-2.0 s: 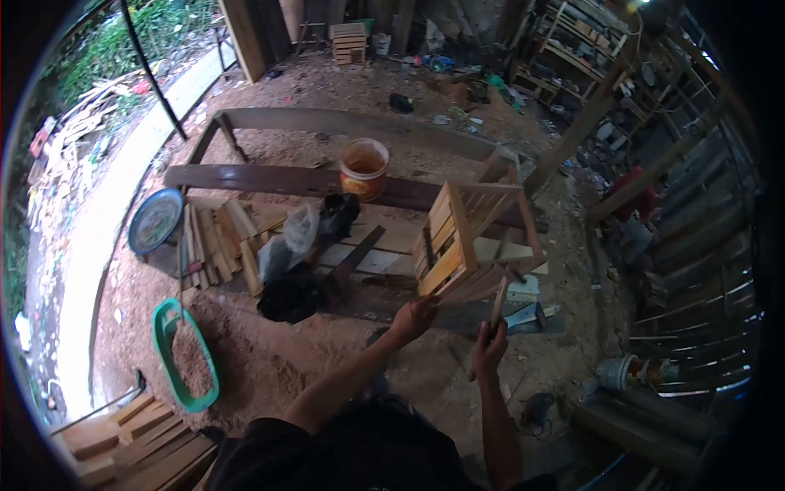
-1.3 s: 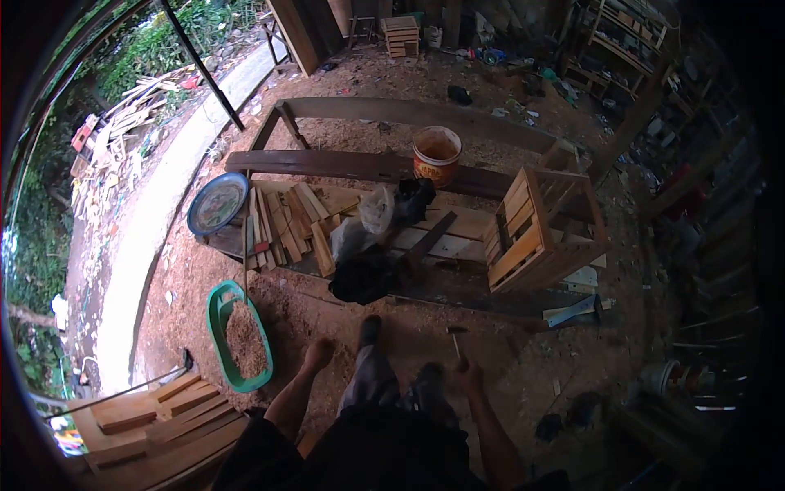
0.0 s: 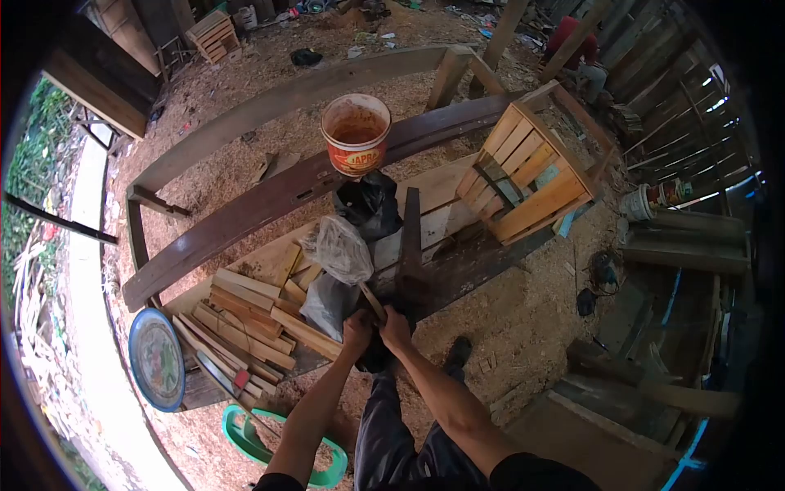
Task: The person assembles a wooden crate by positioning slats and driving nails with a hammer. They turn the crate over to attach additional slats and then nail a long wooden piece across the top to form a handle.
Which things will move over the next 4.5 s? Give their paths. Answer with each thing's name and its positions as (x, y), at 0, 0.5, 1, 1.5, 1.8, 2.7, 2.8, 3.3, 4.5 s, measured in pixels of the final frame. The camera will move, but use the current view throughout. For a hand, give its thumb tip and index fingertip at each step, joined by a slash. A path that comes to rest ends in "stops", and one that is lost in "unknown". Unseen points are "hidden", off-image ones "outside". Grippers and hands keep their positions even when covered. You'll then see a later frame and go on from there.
wooden-handled hammer: (374, 303) (414, 302) (599, 275) (605, 213) (610, 213) (612, 218) (612, 215) (610, 215) (629, 217)
left hand: (370, 317)/(373, 314) (398, 319)/(398, 312) (547, 249)/(544, 243) (598, 187)/(593, 182) (594, 191)/(592, 185) stops
right hand: (377, 319)/(384, 312) (404, 316)/(413, 307) (601, 255)/(597, 247) (607, 228)/(605, 211) (614, 227)/(610, 213) (614, 231)/(613, 214) (614, 231)/(614, 213) (614, 230)/(612, 215) (632, 237)/(630, 228)

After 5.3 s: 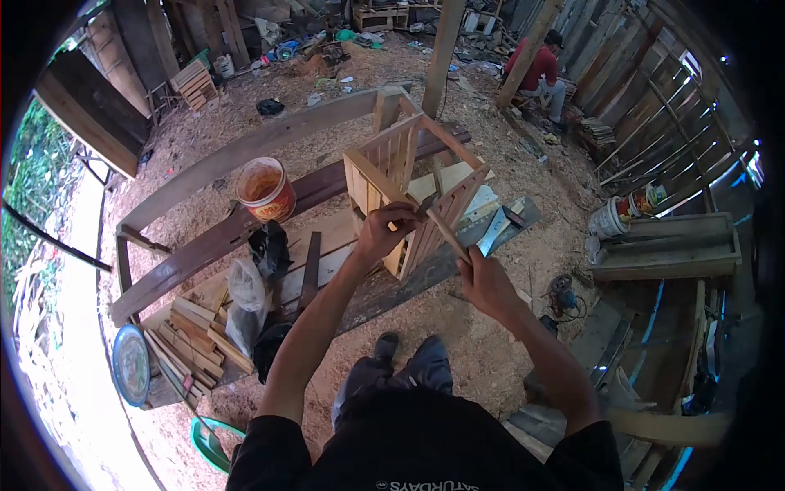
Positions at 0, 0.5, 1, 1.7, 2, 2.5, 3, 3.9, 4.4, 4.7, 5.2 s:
wooden-handled hammer: (453, 242) (453, 245) (452, 246) (452, 247) (454, 243) (457, 242) (457, 238) (451, 244) (452, 245) (456, 243) (459, 227)
left hand: (415, 225)/(416, 217) (416, 225)/(416, 216) (407, 214)/(412, 201) (416, 231)/(416, 224) (417, 231)/(417, 223) (416, 232)/(417, 226) (415, 232)/(417, 227) (415, 231)/(415, 226) (395, 184)/(394, 174) (412, 177)/(400, 164) (408, 178)/(399, 167)

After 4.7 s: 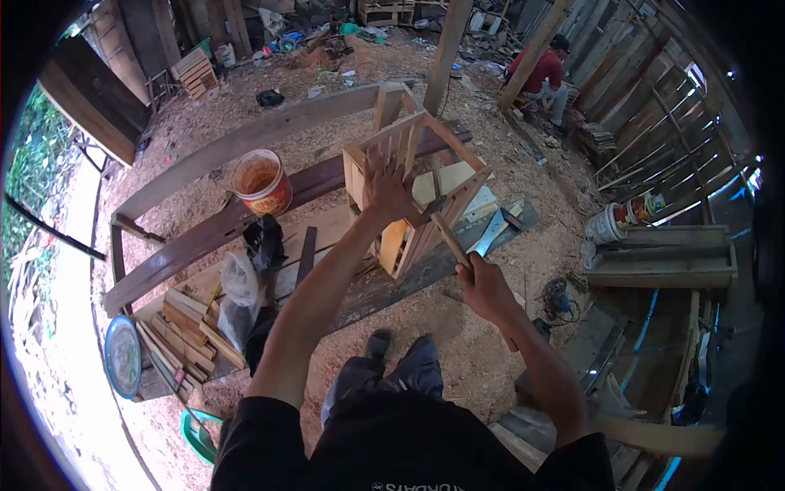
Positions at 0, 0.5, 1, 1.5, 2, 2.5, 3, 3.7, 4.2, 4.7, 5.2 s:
wooden-handled hammer: (455, 247) (459, 231) (448, 250) (450, 244) (466, 231) (464, 239) (470, 234) (470, 232) (467, 233) (459, 241) (451, 248)
right hand: (460, 266)/(468, 268) (463, 257)/(471, 258) (454, 271)/(462, 270) (457, 270)/(465, 270) (467, 256)/(475, 260) (469, 248)/(469, 255) (476, 243)/(473, 248) (476, 242)/(473, 246) (476, 241)/(472, 248) (463, 270)/(471, 265) (461, 269)/(467, 268)

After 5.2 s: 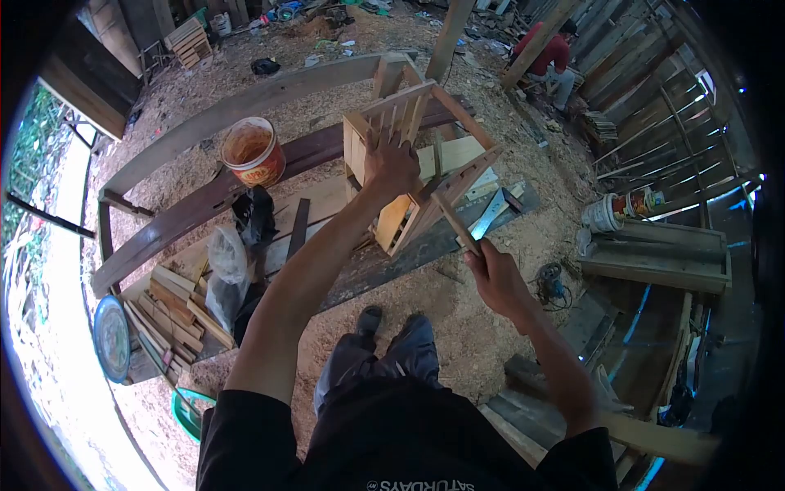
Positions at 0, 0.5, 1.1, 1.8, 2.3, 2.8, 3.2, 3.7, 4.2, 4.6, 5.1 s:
wooden-handled hammer: (460, 230) (480, 204) (473, 193) (476, 197) (467, 218) (467, 214) (482, 207) (477, 194) stops
left hand: (413, 154)/(404, 145) (412, 151)/(405, 143) (407, 153)/(406, 140) (408, 165)/(404, 145) (415, 165)/(402, 150) (409, 161)/(403, 149) (408, 155)/(400, 134) (398, 148)/(375, 119) (395, 148)/(373, 123) stops
right hand: (469, 253)/(475, 252) (491, 221)/(483, 217) (489, 201)/(480, 189) (500, 227)/(496, 209) (492, 242)/(496, 233) (491, 248)/(493, 236) (497, 216)/(494, 224) (496, 200)/(493, 203) (497, 196)/(489, 196) stops

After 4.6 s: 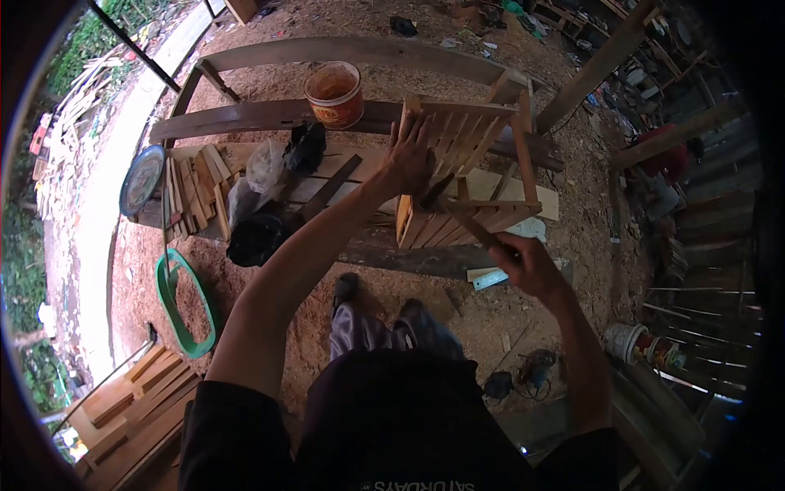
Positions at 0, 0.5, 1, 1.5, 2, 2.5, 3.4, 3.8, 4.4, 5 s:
wooden-handled hammer: (480, 231) (480, 230) (466, 240) (452, 253) (468, 253) (473, 247) (477, 248) (477, 256) (457, 259) (450, 255)
slatted wooden crate: (462, 173) (462, 174) (459, 174) (459, 176) (460, 176) (465, 176) (468, 178) (466, 177) (458, 177) (445, 174)
left hand: (429, 152)/(428, 117) (429, 153)/(429, 117) (431, 152)/(430, 116) (434, 156)/(431, 116) (434, 155)/(430, 115) (429, 153)/(431, 118) (429, 152)/(431, 118) (430, 154)/(431, 119) (423, 190)/(405, 169) (415, 212)/(420, 203)
right hand: (494, 245)/(492, 239) (495, 245)/(492, 241) (473, 283)/(479, 272) (460, 292)/(471, 288) (478, 272)/(470, 282) (484, 265)/(479, 274) (488, 266)/(483, 272) (482, 280)/(473, 285) (450, 288)/(460, 280) (442, 273)/(449, 268)

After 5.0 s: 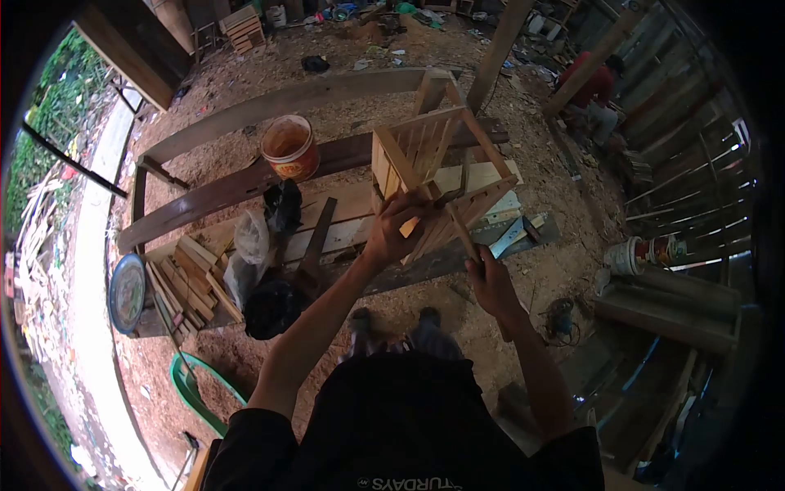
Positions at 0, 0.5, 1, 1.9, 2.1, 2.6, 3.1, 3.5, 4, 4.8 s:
left hand: (426, 221)/(428, 212) (425, 220)/(433, 215) (436, 171)/(432, 164) (436, 176)/(431, 160) (436, 181)/(431, 168) (434, 178)/(430, 167) stops
right hand: (469, 260)/(470, 254) (468, 262)/(472, 254) (475, 260)/(476, 254) (471, 267)/(479, 268) stops

